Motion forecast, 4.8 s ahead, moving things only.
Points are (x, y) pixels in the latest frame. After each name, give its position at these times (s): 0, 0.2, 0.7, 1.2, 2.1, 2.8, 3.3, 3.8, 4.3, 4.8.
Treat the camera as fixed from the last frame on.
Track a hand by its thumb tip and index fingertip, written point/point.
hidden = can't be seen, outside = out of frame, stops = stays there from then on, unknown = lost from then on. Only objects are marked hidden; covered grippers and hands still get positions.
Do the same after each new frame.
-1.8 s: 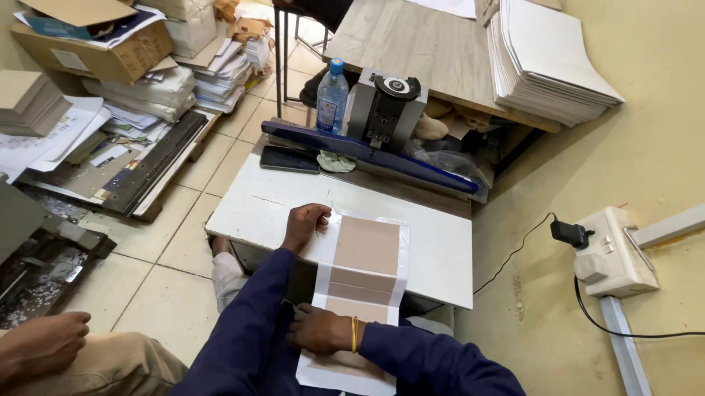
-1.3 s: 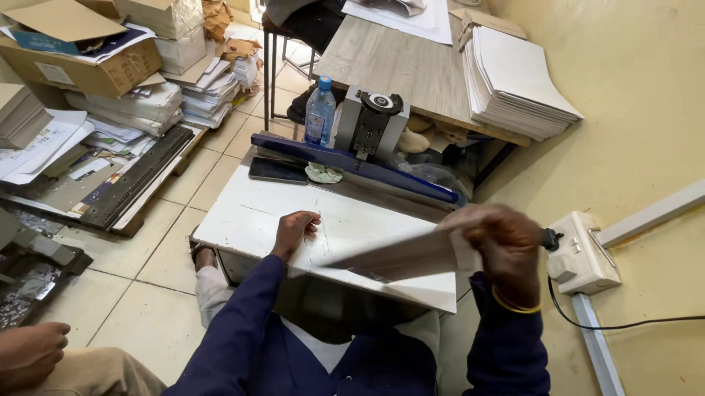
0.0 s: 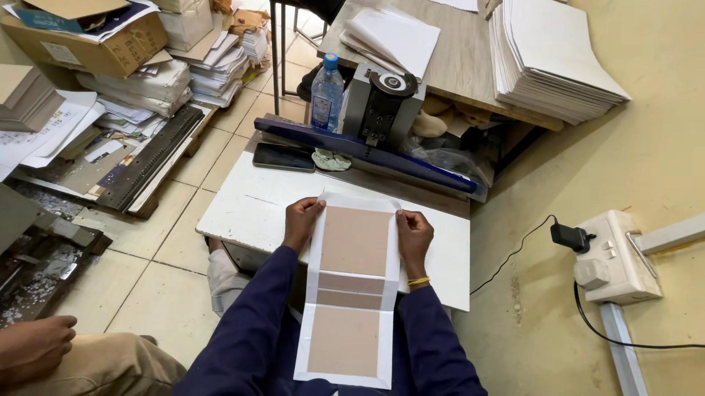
left hand: (323, 202)/(322, 199) (324, 201)/(323, 200) (325, 207)/(326, 208) (323, 212)/(329, 211) (328, 213)/(330, 217) (337, 218)/(340, 215) (336, 203)/(338, 200) (343, 212)/(341, 210) (352, 226)/(348, 211) (350, 226)/(349, 206)
right hand: (399, 211)/(400, 212) (409, 213)/(404, 212) (404, 216)/(405, 224) (406, 220)/(408, 228) (412, 222)/(413, 228) (410, 228)/(404, 227) (379, 226)/(386, 207) (345, 222)/(353, 210) (357, 226)/(353, 216) (359, 233)/(375, 216)

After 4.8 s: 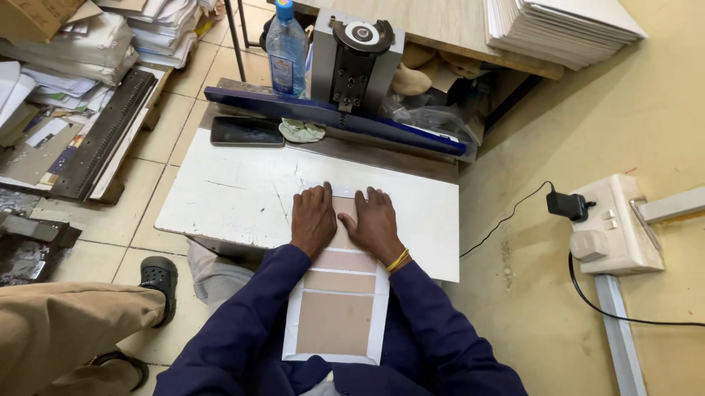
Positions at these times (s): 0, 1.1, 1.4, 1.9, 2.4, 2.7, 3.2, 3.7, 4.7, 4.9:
white book cover with brown board panels: (340, 274) (341, 277) (337, 277) (343, 275) (344, 273) (344, 274) (343, 275) (347, 275) (345, 230) (346, 217)
crumpled pale green rag: (301, 131) (301, 131) (293, 139) (361, 186) (385, 189) (359, 183) (355, 155) (440, 203) (407, 288) (393, 246)
left hand: (330, 207)/(327, 185) (337, 206)/(335, 192) (337, 206)/(334, 191) (341, 203)/(338, 192) (338, 203)/(335, 190) (338, 203)/(336, 196) (343, 210)/(333, 225) (300, 264)/(315, 268) (364, 253)/(357, 227) (363, 238)/(362, 214)
right hand: (340, 215)/(357, 194) (336, 177)/(335, 153) (300, 172)/(294, 159) (371, 201)/(371, 199) (393, 206)/(393, 205) (366, 199)/(369, 198) (355, 173)/(356, 165) (437, 214)/(445, 204) (406, 298)/(406, 293) (391, 254)/(393, 246)

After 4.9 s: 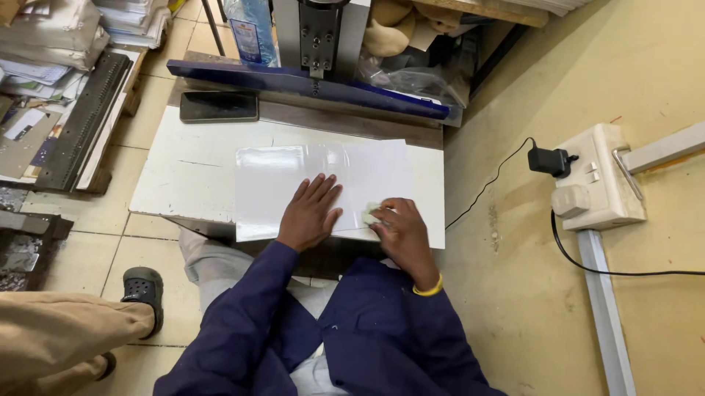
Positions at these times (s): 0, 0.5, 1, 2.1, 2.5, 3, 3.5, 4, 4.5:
crumpled pale green rag: (372, 216) (352, 185) (344, 145) (356, 231) (332, 194) (329, 172) (315, 222) (303, 159) (302, 165)
left hand: (343, 209)/(341, 186) (343, 199)/(331, 172) (339, 196)/(329, 171) (315, 186)/(313, 171) (306, 189)/(314, 171) (306, 185)/(312, 169) (284, 184)/(290, 165) (285, 188)/(287, 171) (284, 187)/(284, 169)
right hand: (370, 224)/(372, 216) (358, 185)/(354, 184) (348, 150)/(348, 151) (362, 233)/(361, 234) (339, 196)/(336, 195) (341, 178)/(335, 173) (322, 224)/(321, 225) (314, 162)/(308, 160) (313, 174)/(306, 165)

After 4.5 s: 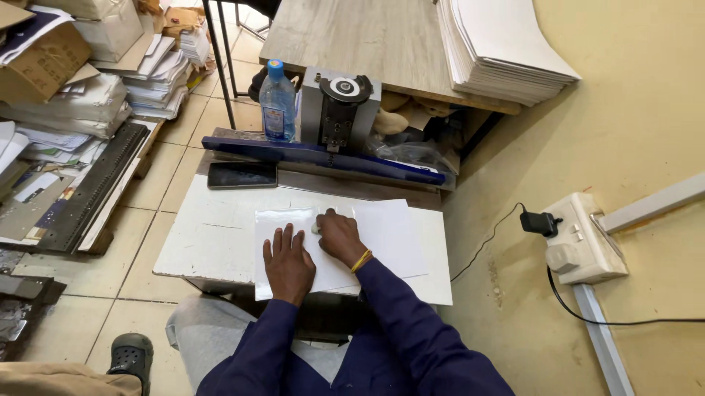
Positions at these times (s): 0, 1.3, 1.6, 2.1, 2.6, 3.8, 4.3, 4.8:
white book cover with brown board panels: (337, 246) (383, 241) (383, 241) (383, 241) (383, 241) (320, 268) (356, 291) outside
crumpled pale green rag: (316, 228) (336, 359) (336, 355) (335, 355) (334, 352) (391, 339) hidden hidden
white book cover: (509, 31) (509, 31) (515, 51) (515, 68) (517, 63) (522, 41) stops
left hand: (301, 248)/(302, 232) (458, 68)/(499, 46) (473, 54)/(479, 52) (488, 131)/(495, 128) (495, 132)/(509, 114) (332, 312)/(359, 277) (287, 325)/(288, 303) (279, 258)/(274, 259)
right hand: (327, 236)/(320, 228) (337, 348)/(337, 347) (339, 346)/(339, 344) (338, 346)/(339, 345) (338, 343)/(339, 344) (409, 307)/(381, 311) (446, 281)/(448, 286) outside

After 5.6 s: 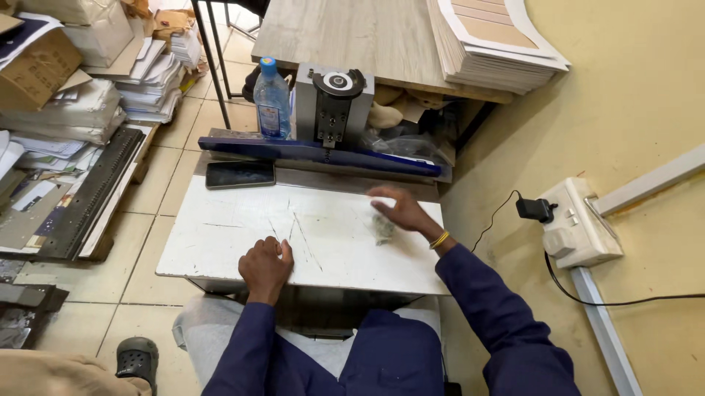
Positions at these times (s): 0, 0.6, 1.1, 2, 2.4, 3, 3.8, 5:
bundle of white book covers: (496, 38) (499, 34) (512, 19) (509, 26) (513, 24) (518, 20) (512, 18) (516, 8)
right hand: (379, 196)/(373, 187) (520, 51)/(502, 42) (529, 12)/outside (459, 60)/(469, 58) (478, 37)/(474, 37) (475, 22)/(505, 37) (464, 58)/(471, 59) (497, 11)/(519, 43)

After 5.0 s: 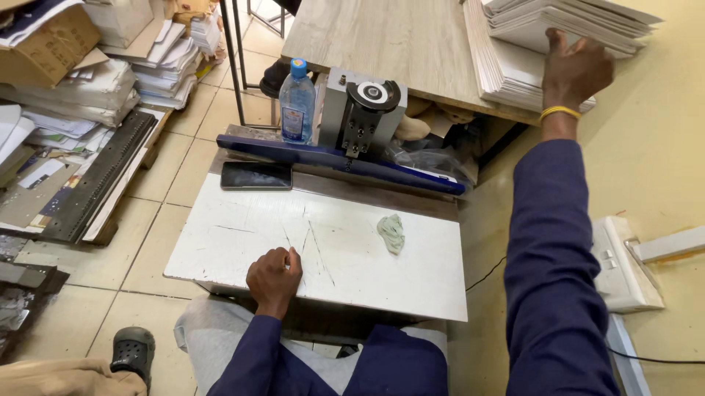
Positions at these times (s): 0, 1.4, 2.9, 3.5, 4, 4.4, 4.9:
bundle of white book covers: (567, 21) (584, 146) (352, 225) (359, 246) (360, 245) (360, 245) (366, 254)
left hand: (289, 250)/(286, 269) (405, 295)/(435, 301) (281, 278)/(265, 251) (264, 274)/(225, 223) (272, 239)/(251, 212) (278, 231)/(255, 223) (255, 252)/(238, 196)
right hand: (548, 23)/(569, 61) outside (428, 277)/(435, 260) (483, 277)/(476, 227) (462, 273)/(462, 226) (436, 255)/(450, 224) (484, 278)/(480, 209)

